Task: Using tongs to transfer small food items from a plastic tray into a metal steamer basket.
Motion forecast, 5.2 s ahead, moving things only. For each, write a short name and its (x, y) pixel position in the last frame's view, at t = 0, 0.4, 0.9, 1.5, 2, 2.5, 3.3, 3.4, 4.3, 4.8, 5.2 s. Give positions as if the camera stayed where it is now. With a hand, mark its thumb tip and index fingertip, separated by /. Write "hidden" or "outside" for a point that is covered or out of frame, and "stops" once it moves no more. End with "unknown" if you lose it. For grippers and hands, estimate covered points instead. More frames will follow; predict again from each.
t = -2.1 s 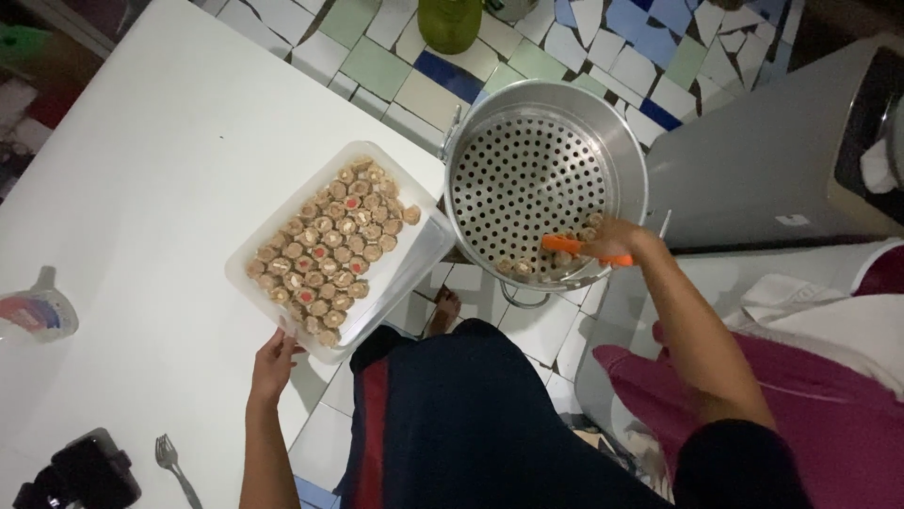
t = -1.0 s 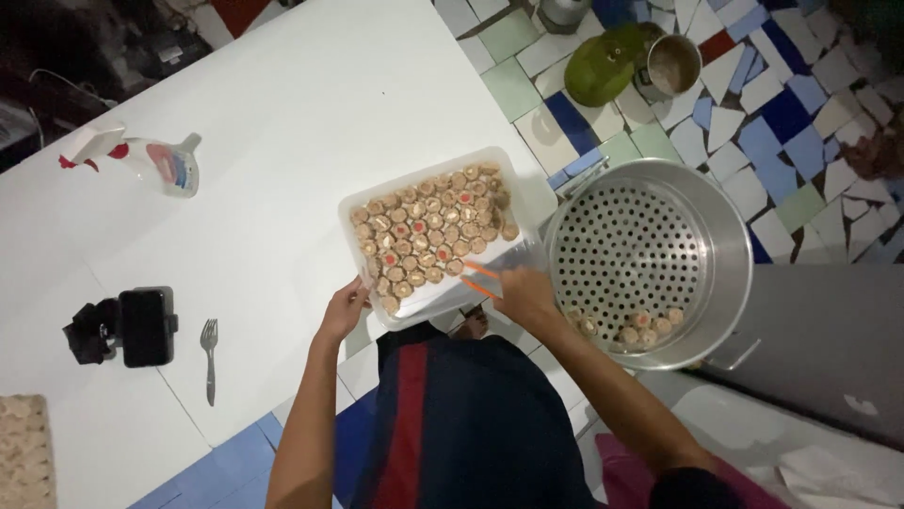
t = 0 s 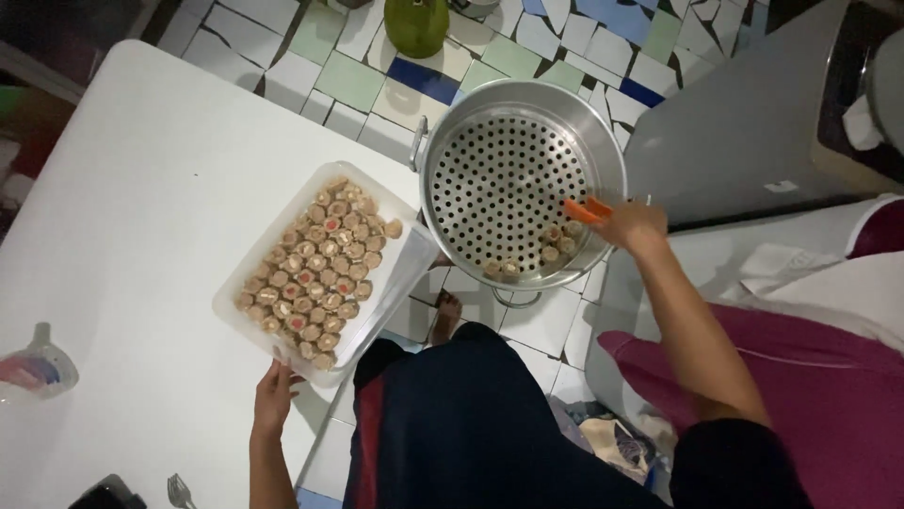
orange plastic tongs: (588, 212) (583, 215) (596, 207) (427, 251) (389, 273) (386, 290) (374, 290) (370, 287) (384, 283) (387, 294) (378, 287)
round brown dumpling: (573, 228) (568, 227) (551, 213) (371, 277) (357, 293) (358, 289) (349, 292) (350, 291) (341, 302) stops
right hand: (586, 218)/(592, 199) (565, 217)/(605, 218) (600, 213)/(623, 225) (447, 258)/(450, 242) (383, 284)/(415, 279) (399, 298)/(417, 290) (398, 291)/(406, 291) (400, 288)/(405, 297) (407, 280)/(411, 284) (413, 287)/(419, 298) (394, 291)/(406, 295)

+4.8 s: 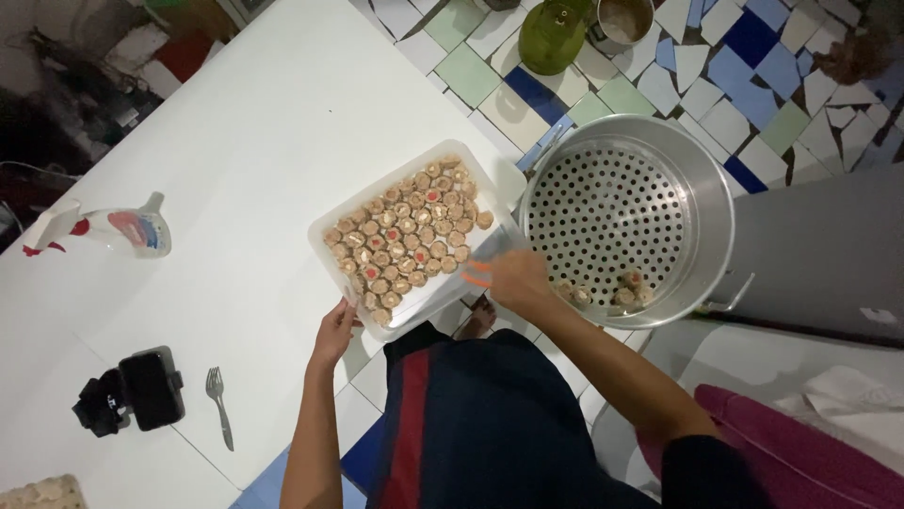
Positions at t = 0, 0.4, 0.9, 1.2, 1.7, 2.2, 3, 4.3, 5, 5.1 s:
orange plastic tongs: (479, 273) (469, 264) (497, 248) (472, 257) (461, 281) (459, 269) (650, 278) (500, 240) (621, 272) (615, 289)
red-topped dumpling: (633, 279) (633, 279) (633, 279) (633, 279) (633, 279) (633, 279) (641, 278) (480, 235) stops
right hand: (504, 276)/(508, 287) (482, 274)/(492, 281) (513, 262)/(523, 271) (473, 275)/(484, 275) (466, 297)/(478, 286) (477, 275)/(486, 276) (654, 293)/(676, 295) (527, 245)/(534, 257) (631, 295)/(654, 286) (636, 308)/(651, 295)

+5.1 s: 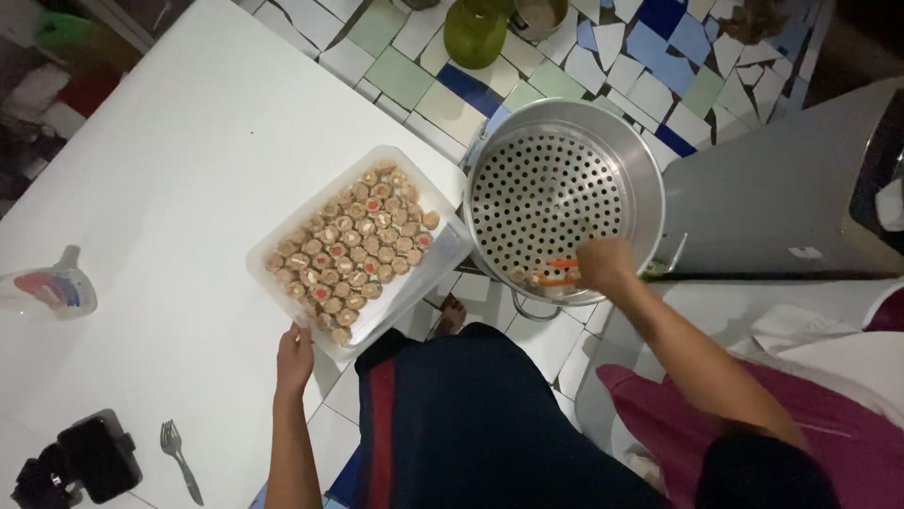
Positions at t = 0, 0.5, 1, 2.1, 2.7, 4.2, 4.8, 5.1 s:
orange plastic tongs: (561, 271) (560, 279) (475, 249) (428, 229) (428, 210) (528, 274) (498, 242) (440, 233)
round brown dumpling: (538, 279) (535, 280) (435, 248) (418, 226) (420, 208) (425, 223) stops
round brown dumpling: (518, 274) (518, 274) hidden hidden hidden (516, 275) (462, 242) (437, 233)
right hand: (582, 287)/(594, 272) (573, 296)/(582, 280) (489, 268)/(498, 253) (445, 234)/(457, 241) (462, 211)/(461, 220) (560, 275)/(552, 273) (529, 259)/(513, 234) (469, 236)/(468, 238)

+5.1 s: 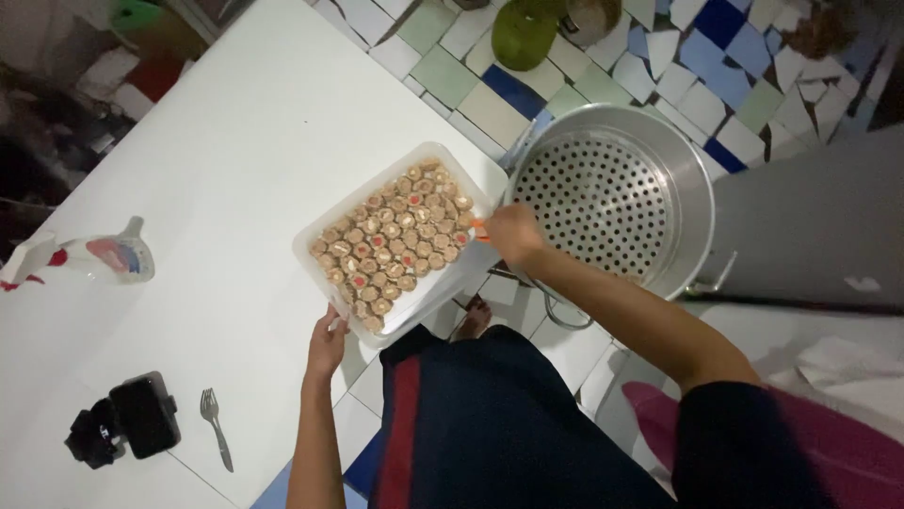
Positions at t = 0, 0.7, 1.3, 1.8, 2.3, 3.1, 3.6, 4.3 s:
orange plastic tongs: (480, 230) (485, 229) (624, 217) (640, 287) (668, 251) (391, 319) (551, 237) (629, 285)
round brown dumpling: hidden hidden (652, 276) (630, 282) (633, 235) (386, 327) (391, 322) (391, 322)
right hand: (509, 235)/(507, 238) (502, 242)/(502, 250) (637, 250)/(654, 224) (664, 291)/(669, 295) (673, 277)/(691, 266) (397, 336)/(410, 318) (573, 250)/(573, 255) (629, 300)/(659, 299)

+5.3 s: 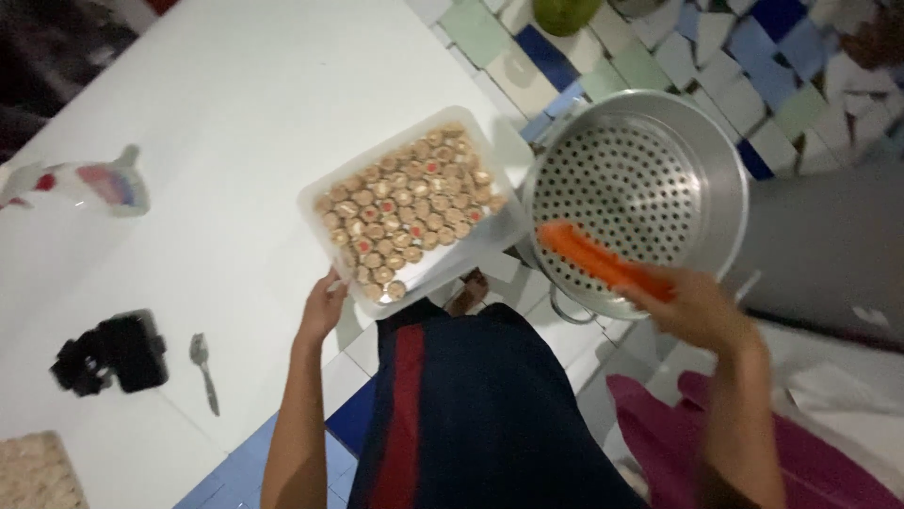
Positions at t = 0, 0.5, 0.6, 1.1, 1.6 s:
orange plastic tongs: (610, 264) (424, 277) (418, 278) (440, 267) (500, 306)
round brown dumpling: (552, 235) (412, 276) (405, 282) (412, 282) (412, 282)
left hand: (345, 282)/(348, 266) (342, 276)/(332, 263) (341, 279)/(331, 265) (343, 280)/(333, 264) (340, 282)/(311, 256)
right hand: (628, 290)/(621, 274) (436, 283)/(454, 278) (433, 291)/(456, 279) (451, 284)/(467, 285) (513, 316)/(500, 314)

